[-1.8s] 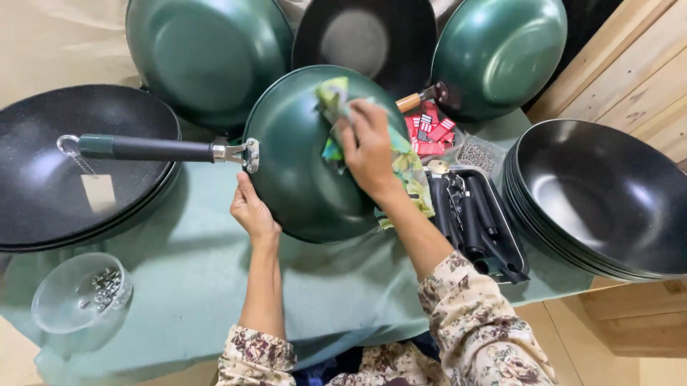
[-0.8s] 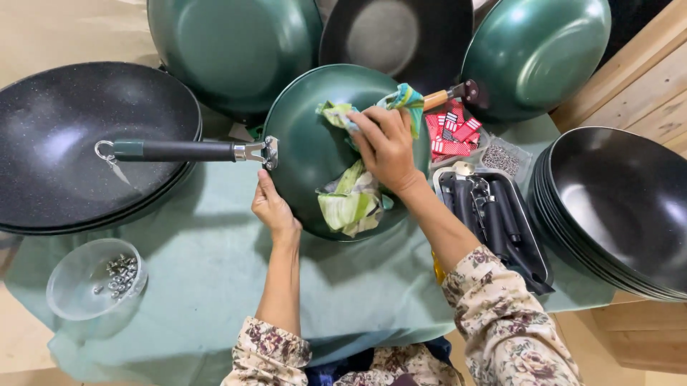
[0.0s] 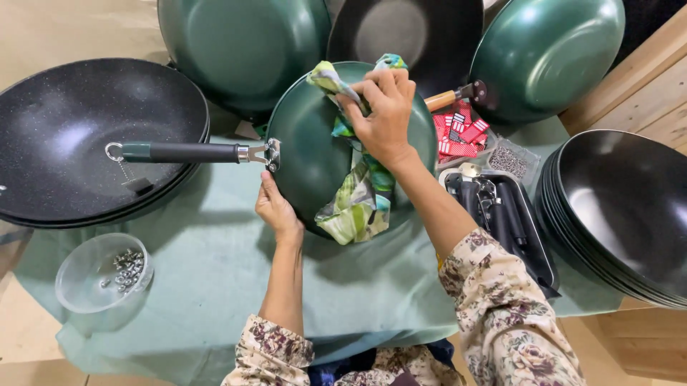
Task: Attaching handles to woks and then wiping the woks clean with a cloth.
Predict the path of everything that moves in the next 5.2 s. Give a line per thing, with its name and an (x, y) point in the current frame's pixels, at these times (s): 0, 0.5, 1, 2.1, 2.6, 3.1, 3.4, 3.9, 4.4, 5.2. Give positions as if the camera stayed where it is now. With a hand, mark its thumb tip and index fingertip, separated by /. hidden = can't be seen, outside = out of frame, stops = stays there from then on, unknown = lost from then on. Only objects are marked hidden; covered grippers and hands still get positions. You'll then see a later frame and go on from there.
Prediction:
green wok with black handle: (350, 150) (346, 151) (345, 151) (345, 146) (355, 143) (359, 140) (363, 144) (362, 134) (352, 131) (344, 129)
green patterned cloth: (360, 161) (346, 174) (354, 185) (342, 97) (312, 85) (314, 73) (307, 85) (310, 109) (413, 86) (311, 159)
left hand: (263, 174)/(281, 175) (260, 172)/(280, 177) (258, 173)/(278, 176) (260, 176)/(279, 173) (264, 177)/(286, 179) (269, 180)/(289, 187) (268, 169)/(282, 176) (262, 144)/(280, 159) (254, 154)/(271, 171) (251, 160)/(270, 169)
right hand: (342, 88)/(350, 88) (315, 140)/(316, 105) (384, 178)/(366, 152) (331, 105)/(321, 91) (290, 78)/(289, 73) (291, 63)/(309, 65) (282, 83)/(293, 74) (294, 135)/(293, 113) (403, 72)/(405, 61) (298, 174)/(289, 165)

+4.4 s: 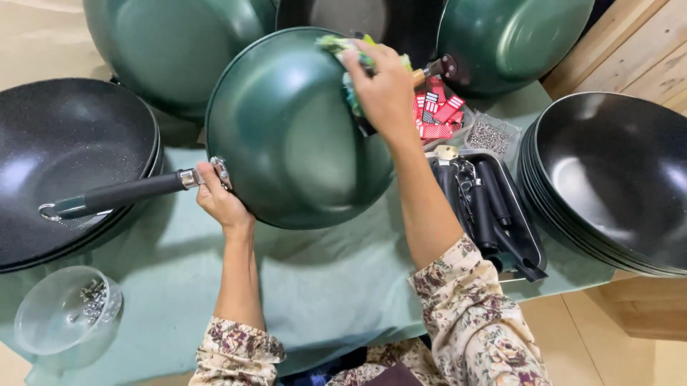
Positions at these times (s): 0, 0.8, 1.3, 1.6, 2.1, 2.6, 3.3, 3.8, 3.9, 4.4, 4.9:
green patterned cloth: (360, 73) (250, 170) (282, 161) (308, 208) (362, 180) (390, 102) (358, 46) (266, 49) (263, 49) (194, 130) (385, 76)
left hand: (200, 167)/(224, 183) (199, 173)/(224, 179) (197, 173)/(226, 181) (198, 173)/(225, 181) (197, 172)/(223, 186) (197, 174)/(219, 191) (202, 177)/(228, 196) (200, 171)/(226, 186) (190, 167)/(218, 183) (194, 168)/(213, 164) (202, 167)/(220, 198)
right hand: (344, 59)/(347, 45) (238, 187)/(227, 179) (255, 186)/(253, 163) (286, 230)/(288, 207) (354, 181)/(363, 160) (392, 80)/(387, 82) (344, 25)/(354, 31) (237, 35)/(269, 37) (231, 33)/(267, 37) (194, 165)/(190, 148) (373, 30)/(392, 39)

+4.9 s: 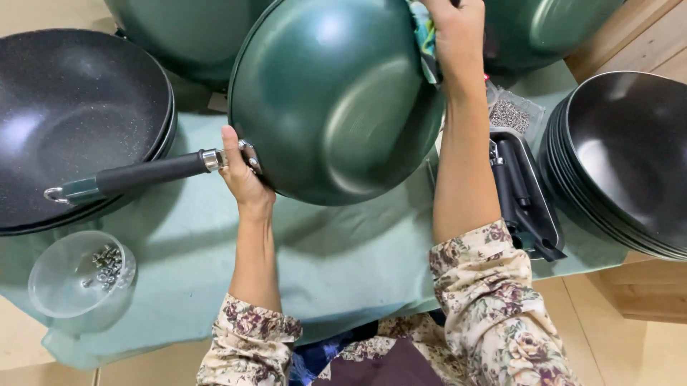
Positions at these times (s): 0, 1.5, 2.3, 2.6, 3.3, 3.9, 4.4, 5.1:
green wok with black handle: (335, 94) (318, 85) (317, 79) (315, 83) (323, 86) (335, 80) (333, 84) (324, 80)
green patterned cloth: (425, 41) (309, 55) (295, 168) (353, 154) (402, 152) (420, 140) (428, 135) (429, 123)
left hand: (224, 131)/(241, 166) (214, 132)/(245, 148) (220, 131)/(242, 137) (215, 124)/(243, 145) (225, 114)/(250, 126) (234, 121)/(250, 112) (229, 122)/(248, 117) (218, 132)/(240, 125)
right hand: outside (285, 80)/(286, 51) (273, 190)/(263, 174) (323, 187)/(324, 157) (414, 137)/(414, 134) (433, 140)/(431, 132) (444, 124)/(433, 130) (444, 122)/(444, 123)

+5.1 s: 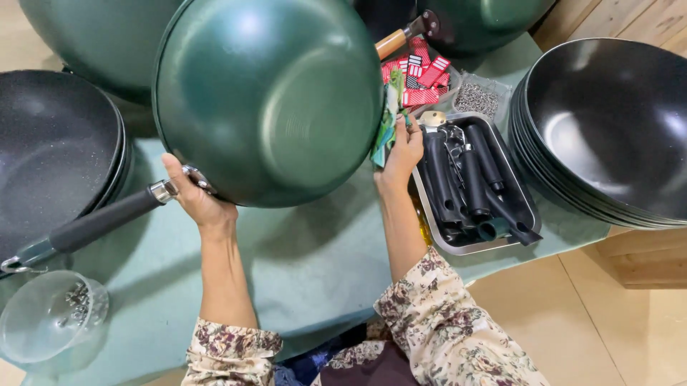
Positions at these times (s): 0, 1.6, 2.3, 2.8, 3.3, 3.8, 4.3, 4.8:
green wok with black handle: (268, 90) (253, 98) (251, 99) (246, 100) (249, 101) (251, 99) (246, 98) (242, 95)
green patterned cloth: (389, 118) hidden (162, 39) (185, 96) (248, 169) (249, 165) (351, 124) (303, 140)
left hand: (165, 156)/(189, 147) (158, 161)/(191, 191) (158, 160)/(191, 187) (154, 161)/(191, 169) (162, 161)/(189, 170) (161, 163)/(193, 176) (157, 157)/(189, 171) (153, 146)/(185, 159)

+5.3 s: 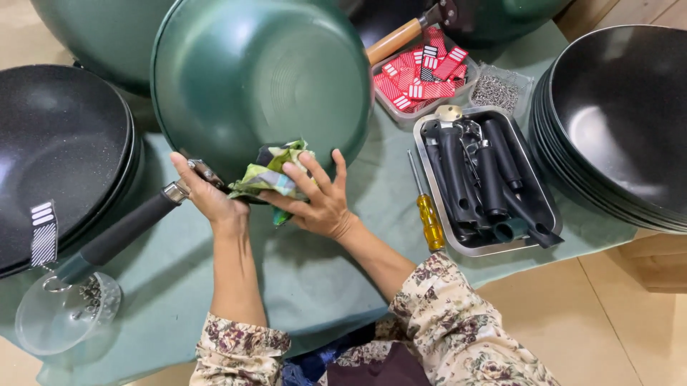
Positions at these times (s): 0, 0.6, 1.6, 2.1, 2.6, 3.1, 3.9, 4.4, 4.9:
green wok with black handle: (262, 90) (263, 90) (269, 88) (270, 91) (267, 92) (271, 95) (303, 97) (313, 120) (332, 199)
green patterned cloth: (274, 176) (292, 158) (384, 123) (379, 76) (195, 85) (176, 127) (317, 64) (415, 21) (425, 163)
left hand: (173, 147)/(202, 164) (171, 141)/(207, 157) (180, 147)/(208, 152) (182, 158)/(211, 185) (179, 161)/(207, 154) (181, 162)/(205, 142) (200, 155)/(229, 179) (188, 175)/(225, 176) (236, 221)/(265, 214)
right hand: (278, 208)/(264, 193) (286, 190)/(287, 174) (373, 133)/(385, 115) (373, 91)/(379, 72) (223, 125)/(204, 98) (205, 151)/(183, 142) (248, 27)/(255, 15) outside (434, 181)/(429, 153)

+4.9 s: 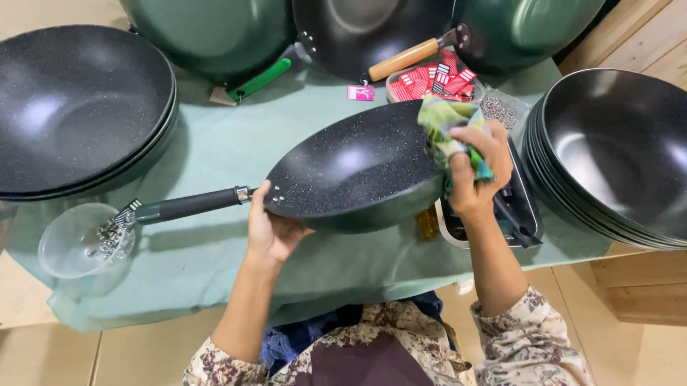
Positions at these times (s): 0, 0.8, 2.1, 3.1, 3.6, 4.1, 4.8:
green wok with black handle: (360, 166) (335, 106) (319, 76) stops
green patterned cloth: (451, 134) (420, 140) (320, 102) (291, 87) (273, 105) (334, 77) (341, 37)
left hand: (266, 180)/(289, 181) (287, 190)/(281, 162) (278, 162)/(260, 133) (281, 164)/(263, 134) (280, 164)/(262, 134) (277, 161)/(261, 134) (276, 160)/(263, 136)
right hand: (458, 149)/(454, 128) (417, 153)/(421, 136) (330, 131)/(333, 112) (313, 111)/(295, 103) (286, 127)/(276, 119) (338, 114)/(332, 92) (348, 70)/(341, 47)

